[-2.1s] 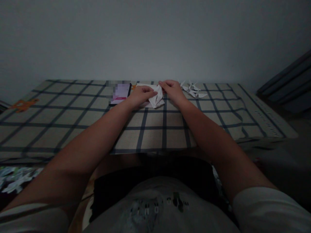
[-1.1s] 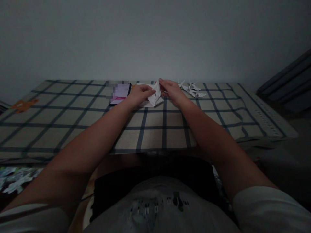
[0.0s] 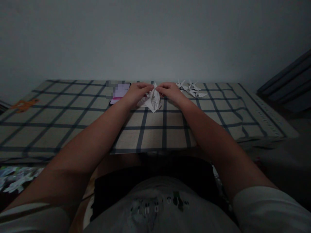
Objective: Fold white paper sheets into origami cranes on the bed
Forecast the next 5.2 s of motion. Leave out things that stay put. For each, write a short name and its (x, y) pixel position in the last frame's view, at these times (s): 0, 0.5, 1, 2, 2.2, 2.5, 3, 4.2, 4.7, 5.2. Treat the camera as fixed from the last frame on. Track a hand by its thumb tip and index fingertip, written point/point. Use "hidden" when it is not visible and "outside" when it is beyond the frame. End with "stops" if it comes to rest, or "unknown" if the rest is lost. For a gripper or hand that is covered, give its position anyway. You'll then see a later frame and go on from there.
partly folded white origami paper: (154, 99) (155, 100) (155, 100) (155, 101) (155, 101) (154, 101) (153, 102) (155, 89) stops
left hand: (155, 87)/(153, 89) (154, 89)/(152, 90) (155, 90)/(153, 91) (156, 90)/(154, 92) (157, 90)/(154, 92) (156, 91)/(152, 94) (157, 93)/(153, 96) (155, 84)/(155, 85) (153, 88)/(152, 87) (154, 88)/(153, 88)

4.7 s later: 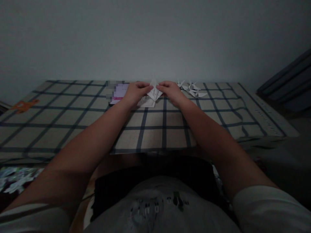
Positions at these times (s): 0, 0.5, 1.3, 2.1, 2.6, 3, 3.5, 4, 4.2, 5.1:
partly folded white origami paper: (155, 91) (155, 91) (155, 91) (156, 91) (157, 90) (157, 89) (158, 89) (158, 89) (159, 88) (161, 85)
left hand: (153, 88)/(151, 87) (154, 88)/(153, 88) (153, 88)/(154, 89) (154, 90)/(154, 84) (154, 92)/(154, 82) (155, 92)/(155, 82) stops
right hand: (154, 86)/(157, 88) (154, 87)/(157, 89) (155, 87)/(156, 89) (154, 88)/(156, 89) (156, 87)/(160, 88) (156, 86)/(161, 88) (156, 86)/(163, 88) stops

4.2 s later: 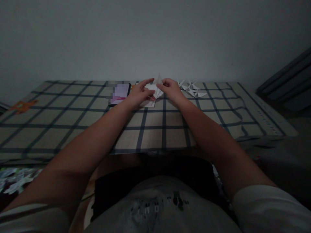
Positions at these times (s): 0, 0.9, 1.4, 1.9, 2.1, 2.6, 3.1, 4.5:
left hand: (155, 93)/(154, 80) (156, 94)/(155, 80) (157, 94)/(155, 81) (156, 94)/(154, 80) (157, 95)/(154, 81) (157, 95)/(155, 82) (157, 95)/(154, 82) (153, 88)/(153, 87)

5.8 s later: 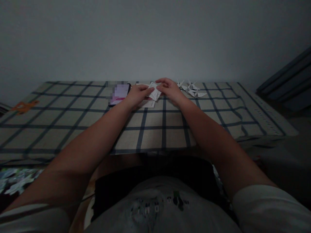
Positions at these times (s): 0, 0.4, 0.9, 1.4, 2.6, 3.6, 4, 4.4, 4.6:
left hand: (156, 88)/(153, 92) (157, 90)/(155, 92) (155, 89)/(154, 91) (154, 85)/(150, 92) (150, 91)/(150, 91) (148, 81)/(149, 89) (150, 82)/(148, 87) (150, 86)/(150, 85) (149, 86)/(150, 85)
right hand: (154, 86)/(155, 83) (155, 86)/(159, 90) (153, 87)/(156, 90) (152, 90)/(156, 94) (153, 93)/(158, 98) (154, 83)/(155, 90) stops

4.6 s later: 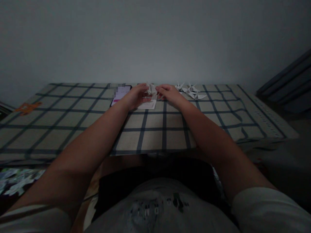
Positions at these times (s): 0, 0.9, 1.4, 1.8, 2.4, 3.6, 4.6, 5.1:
partly folded white origami paper: (152, 90) (150, 94) (152, 93) (154, 92) (153, 93) (154, 96) stops
left hand: (150, 88)/(151, 87) (149, 90)/(154, 86) (151, 93)/(155, 87) (151, 85)/(153, 88) (153, 97)/(153, 85) (155, 98)/(156, 89) stops
right hand: (154, 87)/(156, 93) (155, 89)/(154, 92) (156, 91)/(158, 94) (160, 87)/(162, 88) (155, 93)/(157, 94) (155, 96)/(152, 88) (155, 97)/(147, 92) (155, 91)/(153, 93)

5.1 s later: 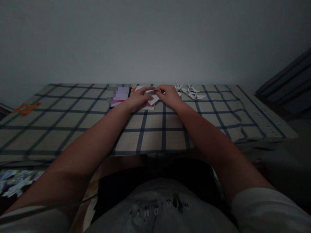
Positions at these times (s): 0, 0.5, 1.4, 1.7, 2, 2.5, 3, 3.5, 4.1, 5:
partly folded white origami paper: (154, 98) (152, 98) (148, 94) (148, 96) (149, 98) (149, 96) (149, 97) (152, 94) stops
left hand: (154, 100)/(155, 89) (153, 96)/(154, 92) (152, 92)/(153, 91) (154, 94)/(154, 92) (155, 96)/(154, 94) (153, 93)/(154, 89) (155, 96)/(154, 94) stops

